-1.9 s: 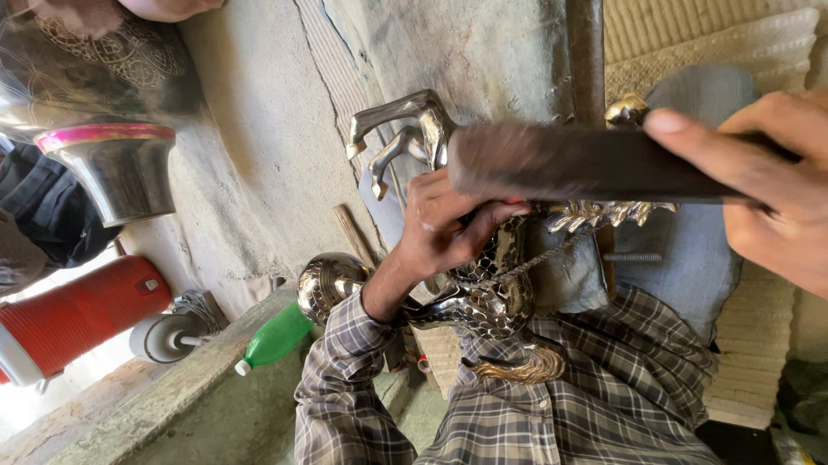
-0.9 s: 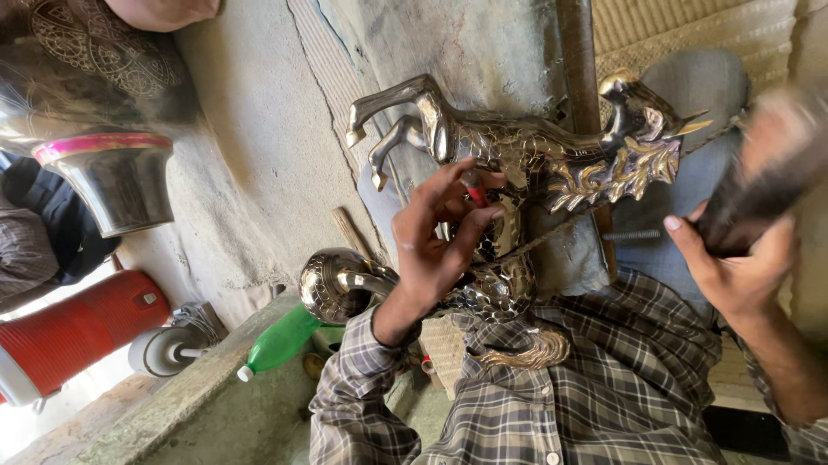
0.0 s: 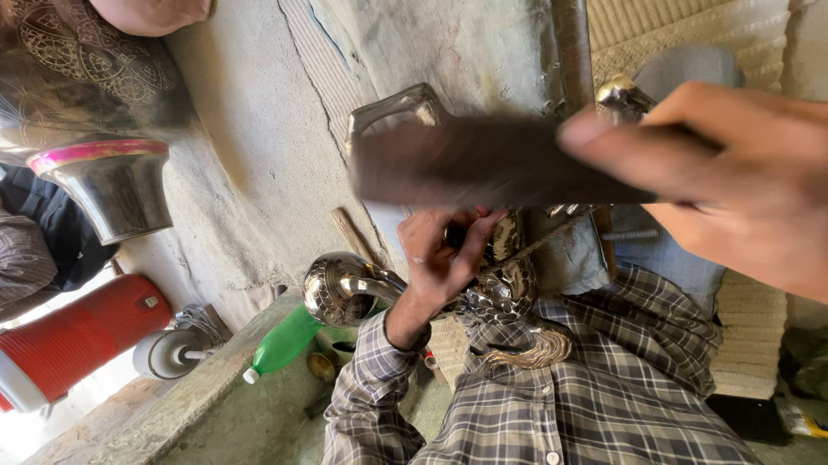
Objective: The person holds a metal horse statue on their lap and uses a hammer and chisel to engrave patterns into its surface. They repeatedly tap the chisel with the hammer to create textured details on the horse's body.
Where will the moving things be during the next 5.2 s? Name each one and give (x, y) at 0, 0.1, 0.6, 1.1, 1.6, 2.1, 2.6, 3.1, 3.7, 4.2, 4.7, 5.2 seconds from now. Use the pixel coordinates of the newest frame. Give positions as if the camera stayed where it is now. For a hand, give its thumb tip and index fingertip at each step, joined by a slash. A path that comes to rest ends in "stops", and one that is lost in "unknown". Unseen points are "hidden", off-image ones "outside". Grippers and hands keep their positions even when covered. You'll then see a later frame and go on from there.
dark wooden mallet: (530, 161) (531, 164) (526, 161) (531, 132) (550, 72) (515, 150) (517, 141) (525, 130) (530, 146) (543, 125) (612, 54) (731, 140)
small chisel with red band: (483, 211) (482, 207) (482, 202) (480, 192) (477, 185) (476, 194) (473, 185) (473, 182) (471, 189) (471, 182) (459, 176) (364, 218)
left hand: (492, 218)/(483, 194) (492, 214)/(483, 194) (491, 208)/(476, 184) (487, 209)/(479, 182) (486, 204)/(470, 163) (486, 201)/(474, 164) (486, 199)/(466, 156) (484, 200)/(472, 165) (481, 199)/(472, 161) (481, 203)/(473, 166) (473, 196)/(461, 154) (391, 227)/(371, 193)
right hand: (641, 177)/(581, 137) (641, 170)/(570, 138) (661, 162)/(549, 142) (635, 152)/(568, 104) (633, 144)/(566, 79) (623, 143)/(556, 80) (639, 135)/(543, 104) (630, 136)/(551, 82) (640, 147)/(578, 80) (633, 148)/(555, 94) (644, 153)/(607, 62) (662, 201)/(682, 192)

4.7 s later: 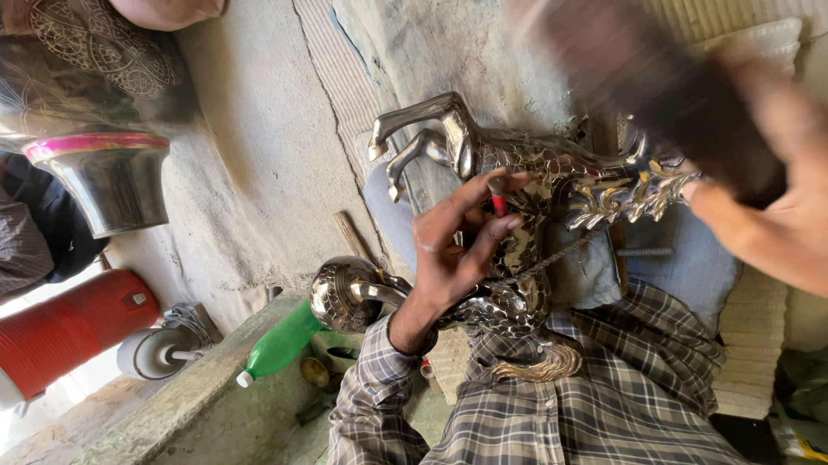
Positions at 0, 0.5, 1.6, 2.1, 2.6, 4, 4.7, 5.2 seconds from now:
dark wooden mallet: (666, 90) (769, 178) (753, 312) (700, 183) (744, 175) (598, 193) (681, 153) (704, 127)
small chisel with red band: (499, 200) (405, 239) (529, 229) (531, 227) (527, 227) (521, 213) (502, 193) (512, 197)
left hand: (512, 220)/(505, 179) (430, 248)/(415, 215) (516, 249)/(543, 204) (519, 243)/(544, 209) (513, 236)/(541, 206) (505, 225)/(535, 192) (501, 218)/(518, 171) (505, 219)/(526, 171)
right hand: (689, 187)/(664, 98) (695, 233)/(716, 225) (710, 290)/(722, 288) (660, 261)/(707, 218) (655, 241)/(681, 224) (663, 228)/(671, 175) (706, 220)/(739, 183) (651, 215)/(664, 162)

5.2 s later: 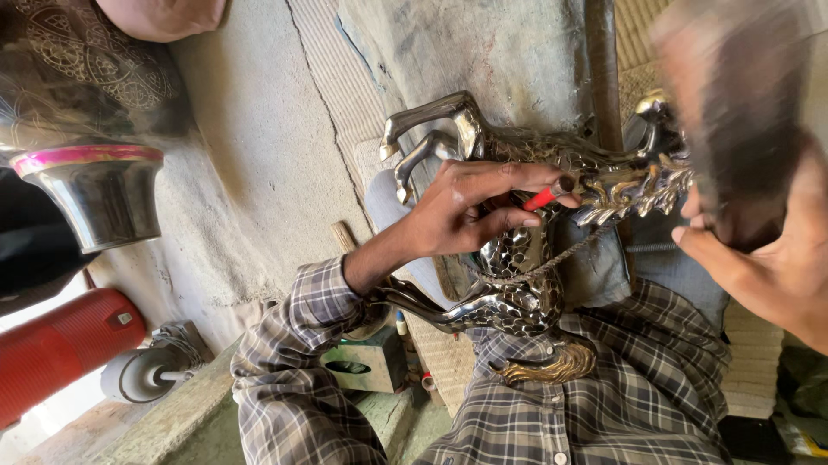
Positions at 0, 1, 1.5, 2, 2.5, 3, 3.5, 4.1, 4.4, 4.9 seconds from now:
dark wooden mallet: (737, 123) (606, 170) (725, 160) (652, 170) (671, 137) (650, 173) (650, 164) (651, 123) (648, 119) (622, 132)
small chisel with red band: (543, 198) (537, 195) (573, 193) (574, 192) (574, 187) (564, 197) (564, 191) (537, 168) (539, 170) (538, 177)
left hand: (533, 221)/(559, 171) (534, 212)/(561, 174) (563, 211)/(590, 173) (567, 210)/(590, 164) (555, 212)/(581, 170) (548, 211)/(581, 172) (548, 203)/(577, 169) (542, 186)/(540, 141) (546, 185)/(541, 142) (544, 190)/(543, 165)
right hand: (683, 215)/(697, 159) (685, 212)/(684, 166) (719, 230)/(780, 168) (735, 213)/(741, 172) (721, 204)/(717, 144) (742, 203)/(729, 142) (737, 199)/(738, 134) (746, 150)/(712, 93) (745, 141)/(714, 80) (733, 151)/(682, 99)

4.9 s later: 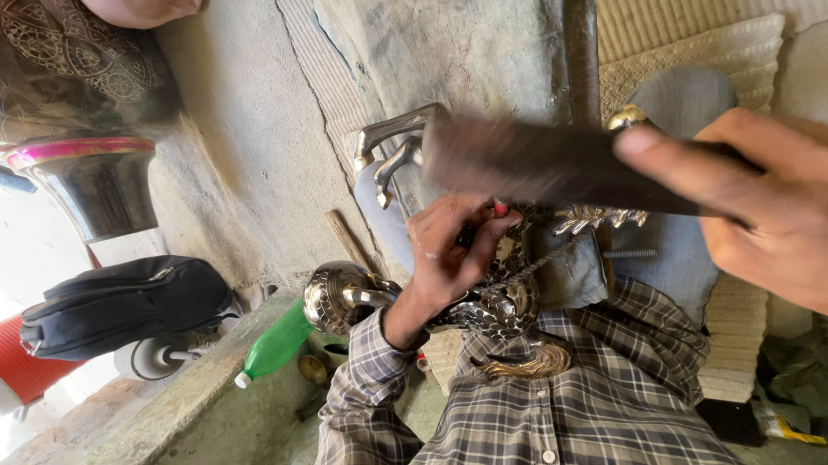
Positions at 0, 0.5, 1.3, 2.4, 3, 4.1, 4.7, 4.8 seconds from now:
dark wooden mallet: (585, 165) (575, 154) (560, 163) (555, 168) (575, 118) (565, 165) (557, 181) (556, 167)
small chisel with red band: (501, 208) (499, 207) (495, 209) (490, 212) (486, 210) (490, 221) (480, 217) (478, 217)
left hand: (508, 219)/(504, 199) (506, 221)/(498, 192) (498, 224)/(495, 197) (497, 223)/(488, 192) (493, 222)/(486, 186) (491, 235)/(489, 216) (493, 229)/(490, 204) (490, 233)/(482, 202)
right hand: (696, 186)/(638, 143) (687, 183)/(614, 146) (672, 166)/(584, 141) (668, 171)/(580, 145) (667, 183)/(605, 134) (664, 204)/(615, 161) (677, 186)/(614, 142) (663, 197)/(607, 140)

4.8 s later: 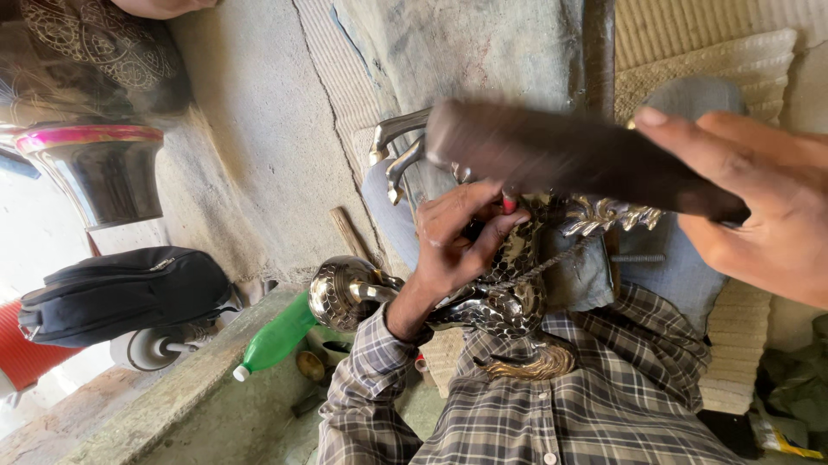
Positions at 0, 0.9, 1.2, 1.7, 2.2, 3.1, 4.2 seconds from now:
dark wooden mallet: (585, 159) (571, 127) (550, 140) (571, 175) (577, 205) (576, 193) (567, 160)
small chisel with red band: (508, 203) (486, 194) (479, 198) (495, 221) hidden hidden (493, 219)
left hand: (518, 220)/(515, 189) (499, 211)/(481, 174) (497, 208)/(476, 183) (504, 230)/(492, 221) (504, 239)/(495, 222) (502, 231)/(493, 223) (502, 233)/(490, 213)
right hand: (685, 190)/(638, 132) (661, 151)/(629, 83) (639, 152)/(590, 96) (684, 183)/(624, 158) (714, 211)/(619, 196) (697, 186)/(608, 172) (695, 186)/(608, 152)

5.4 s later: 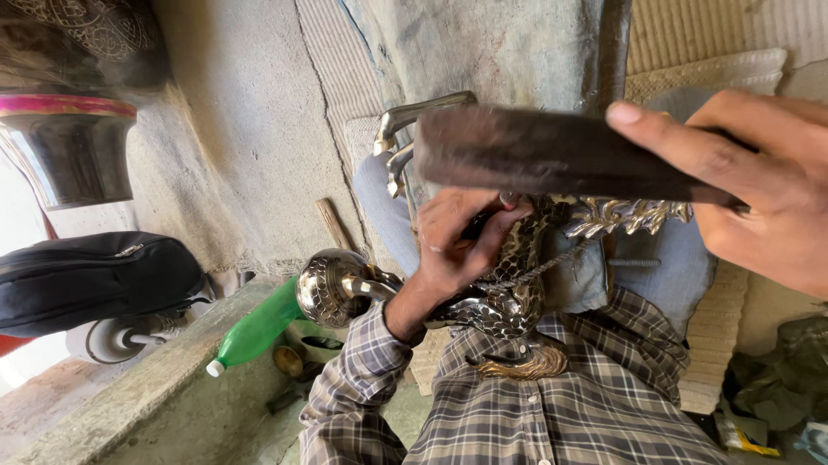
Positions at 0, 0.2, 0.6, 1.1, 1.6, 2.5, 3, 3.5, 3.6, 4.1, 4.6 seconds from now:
dark wooden mallet: (576, 155) (598, 154) (575, 167) (574, 142) (583, 132) (628, 82) (577, 149) (585, 117) (597, 93) (567, 157) (588, 102)
small chisel with red band: (508, 201) (510, 201) (511, 196) (512, 190) (510, 187) (506, 184) (507, 189) (505, 181) stops
left hand: (514, 217)/(508, 194) (517, 210)/(514, 185) (507, 216)/(506, 196) (518, 206)/(520, 181) (516, 205)/(513, 177) (516, 205)/(514, 159) (513, 204)/(512, 166) (515, 206)/(512, 166) (512, 204)/(509, 162) (510, 207)/(508, 171) (505, 203)/(512, 172)
right hand: (699, 163)/(606, 131) (715, 145)/(634, 120) (688, 175)/(622, 129) (681, 168)/(625, 105) (693, 160)/(634, 99) (703, 142)/(692, 71) (697, 159)/(607, 122) (676, 173)/(620, 98) (676, 167)/(623, 98) (686, 164)/(615, 107) (673, 153)/(603, 100)

